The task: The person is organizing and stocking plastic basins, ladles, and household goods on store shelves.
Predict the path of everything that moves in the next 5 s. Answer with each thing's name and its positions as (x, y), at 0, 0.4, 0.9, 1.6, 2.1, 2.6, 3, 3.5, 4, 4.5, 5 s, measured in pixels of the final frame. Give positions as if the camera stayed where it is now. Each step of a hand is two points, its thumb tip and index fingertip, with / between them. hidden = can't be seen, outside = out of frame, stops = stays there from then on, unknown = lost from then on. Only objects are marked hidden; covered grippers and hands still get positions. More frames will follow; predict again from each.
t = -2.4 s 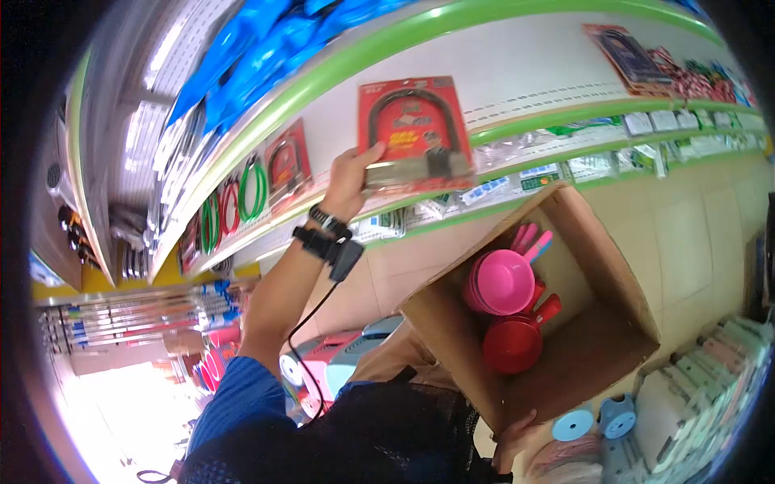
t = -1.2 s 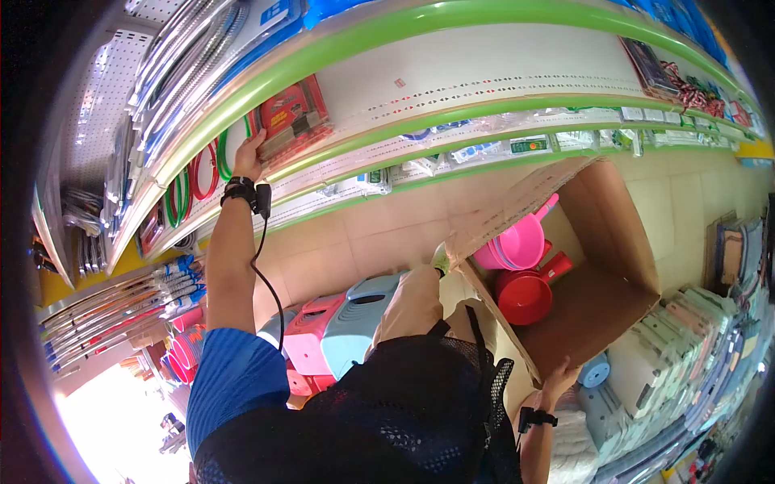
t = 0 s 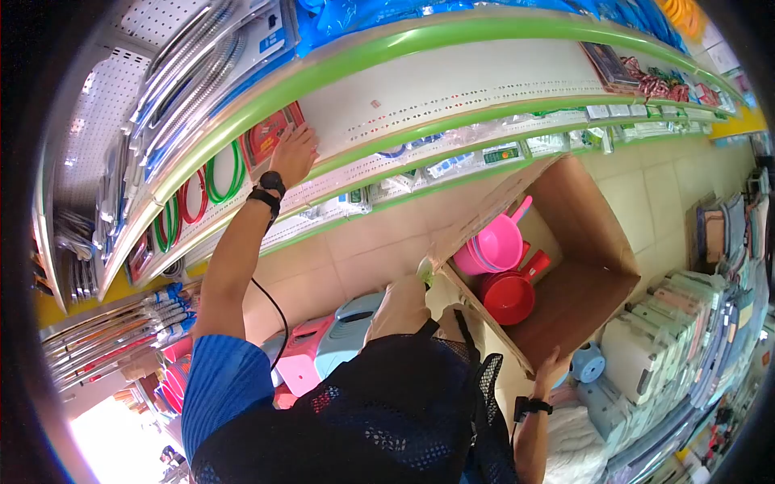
left hand: (315, 151)/(316, 137) (313, 150)/(311, 145) (336, 160)/(337, 143) (507, 316)/(498, 305) (516, 303)/(500, 298) (513, 292)/(503, 284) (511, 294)/(500, 291) (517, 308)/(508, 304) (603, 297)/(593, 299) (602, 287)/(590, 297) (602, 284)/(591, 293)
right hand: (559, 344)/(568, 338) (557, 345)/(568, 340) (561, 344)/(567, 343) (534, 402)/(530, 400) (499, 428)/(496, 426) (502, 433)/(498, 431) (552, 419)/(548, 416) (607, 378)/(603, 378) (628, 342)/(624, 342) (673, 294)/(669, 294) (666, 287)/(664, 290)

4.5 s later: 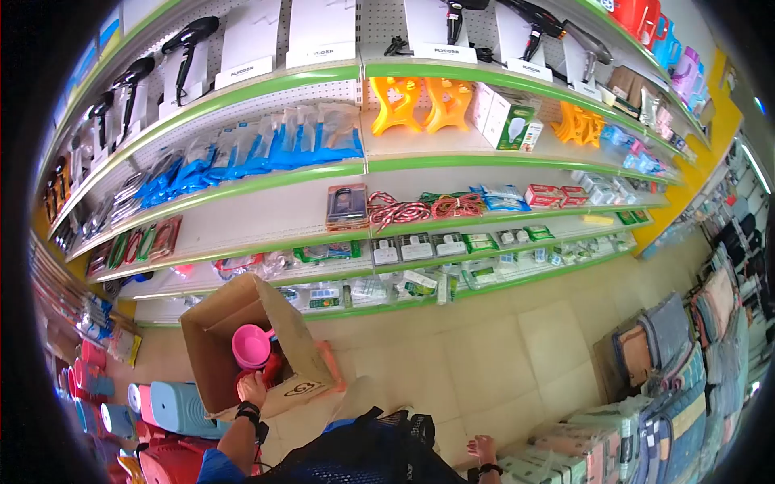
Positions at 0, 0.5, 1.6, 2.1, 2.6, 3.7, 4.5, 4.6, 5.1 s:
dark blue packaged lock: (348, 203) (348, 203) (348, 203) (344, 210) (341, 206) (249, 228) (225, 226) (219, 227) (192, 235)
left hand: (258, 369)/(256, 378) (261, 368)/(261, 377) (294, 403)/(281, 405) (338, 418)/(331, 423) (298, 409)/(292, 413) (244, 394)/(241, 408) (243, 393)/(237, 405) (246, 395)/(239, 406) (242, 390)/(235, 403)
right hand: (474, 436)/(470, 436) (468, 428)/(465, 432) (356, 211)/(357, 205) (350, 211)/(359, 208) (347, 204)/(348, 208) (259, 223)/(263, 231) (230, 230)/(233, 233) (222, 229)/(225, 232) (195, 238)/(198, 239)

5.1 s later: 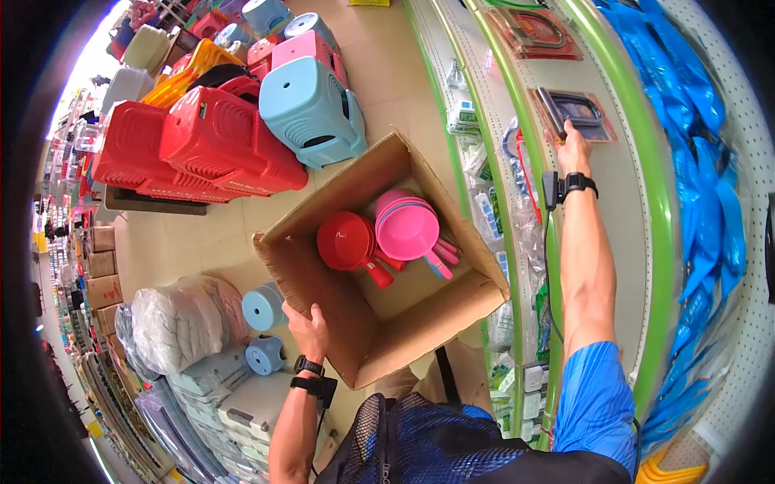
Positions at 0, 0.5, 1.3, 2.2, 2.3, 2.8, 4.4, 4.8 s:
dark blue packaged lock: (574, 115) (569, 96) stops
dark blue packaged lock: (595, 384) (595, 384) (595, 384) (595, 384) (595, 384) (590, 383) (599, 376) (604, 309)
right hand: (567, 111)/(566, 116) (559, 95)/(559, 108) (544, 109)/(559, 91) (577, 365)/(585, 371) (565, 384)/(571, 388) (580, 390)/(579, 399) (572, 386)/(589, 378) (600, 339)/(597, 328)

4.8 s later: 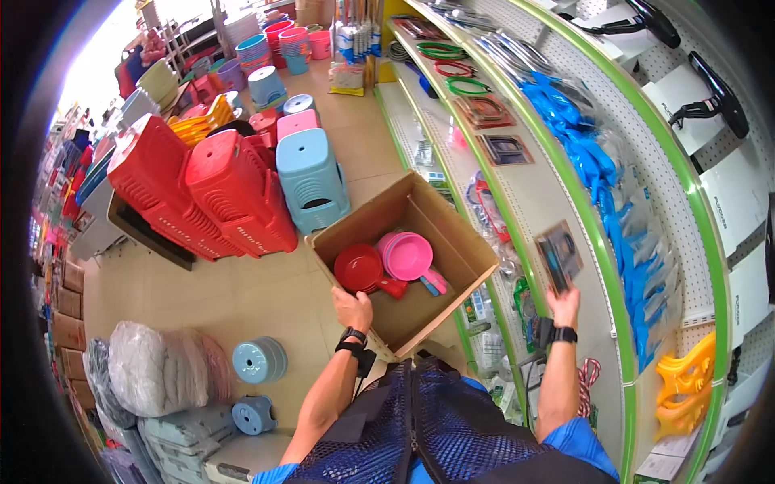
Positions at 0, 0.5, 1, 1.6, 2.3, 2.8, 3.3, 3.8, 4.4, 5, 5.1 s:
dark blue packaged lock: (559, 254) (525, 169) (508, 145) stops
left hand: (357, 291)/(337, 286) (355, 290)/(335, 284) (354, 290)/(335, 283) (354, 288)/(336, 285) (351, 292)/(335, 295) (341, 464)/(342, 467) (386, 482)/(388, 482) (368, 483)/outside (331, 466)/(334, 468) (343, 478)/(346, 480) (335, 475)/(338, 477)
right hand: (566, 273)/(561, 267) (532, 179)/(527, 179) (517, 155)/(514, 154) (512, 157)/(513, 160) (409, 237)/(408, 221) (379, 351)/(375, 324) (379, 343)/(381, 332) (375, 337)/(379, 325) stops

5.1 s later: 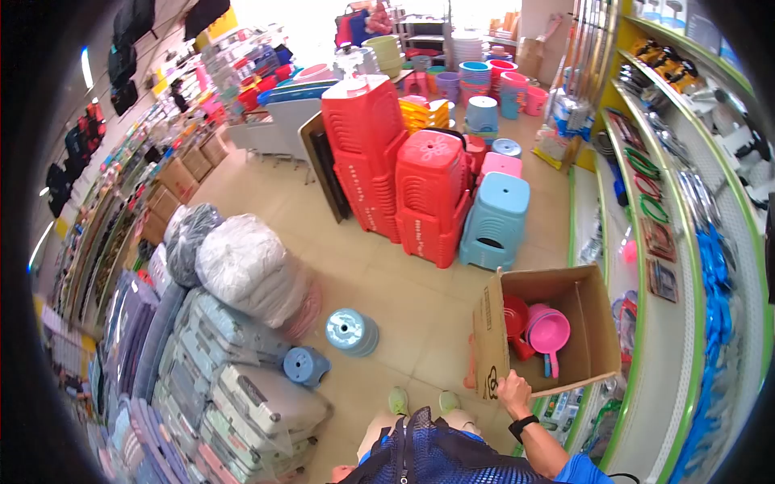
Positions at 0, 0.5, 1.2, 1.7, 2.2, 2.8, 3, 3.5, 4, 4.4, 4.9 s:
left hand: (350, 462)/(351, 465) (320, 410)/(323, 413) (337, 414)/(337, 417) (342, 398)/(342, 401) (337, 390)/(338, 392) (310, 427)/(312, 430) (309, 425)/(309, 430) (307, 409)/(307, 413) (316, 375)/(313, 384) (340, 338)/(336, 347) (352, 313)/(347, 320)
right hand: (502, 377)/(509, 378) (502, 381)/(511, 388) (523, 383)/(526, 387) (524, 382)/(525, 387) (525, 382)/(525, 386) (531, 392)/(554, 392) (529, 398)/(544, 404) (533, 399)/(527, 408) (543, 387)/(542, 392) (535, 394)/(538, 397) (534, 398)/(534, 403)

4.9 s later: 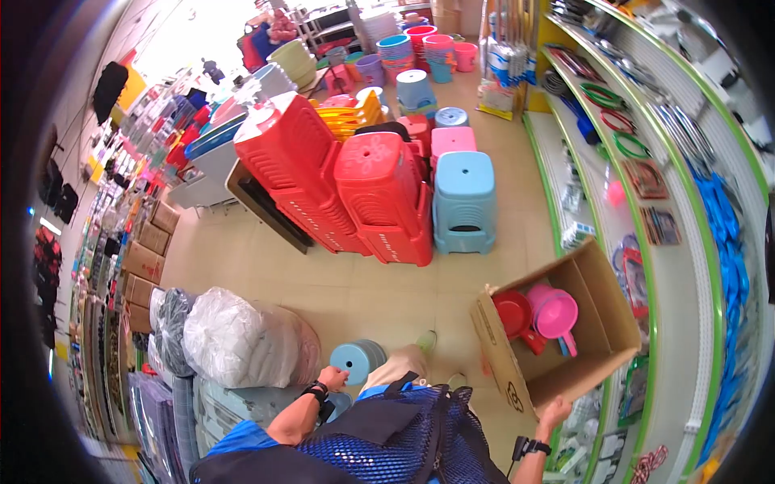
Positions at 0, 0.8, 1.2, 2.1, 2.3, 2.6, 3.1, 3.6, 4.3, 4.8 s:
left hand: (348, 370)/(346, 377) (348, 320)/(347, 327) (387, 288)/(384, 293) (515, 289)/(504, 286) (515, 288)/(503, 284) (514, 288)/(507, 285) (513, 287)/(505, 285) (510, 284)/(501, 268) (496, 280)/(483, 270) (508, 312)/(491, 302)
right hand: (559, 395)/(560, 398) (554, 413)/(558, 411) (552, 406)/(551, 410) (552, 404)/(552, 409) (553, 404)/(553, 408) (553, 404)/(553, 409) (553, 403)/(550, 409) (548, 400)/(543, 409) (608, 394)/(611, 393) (659, 248)/(666, 241)

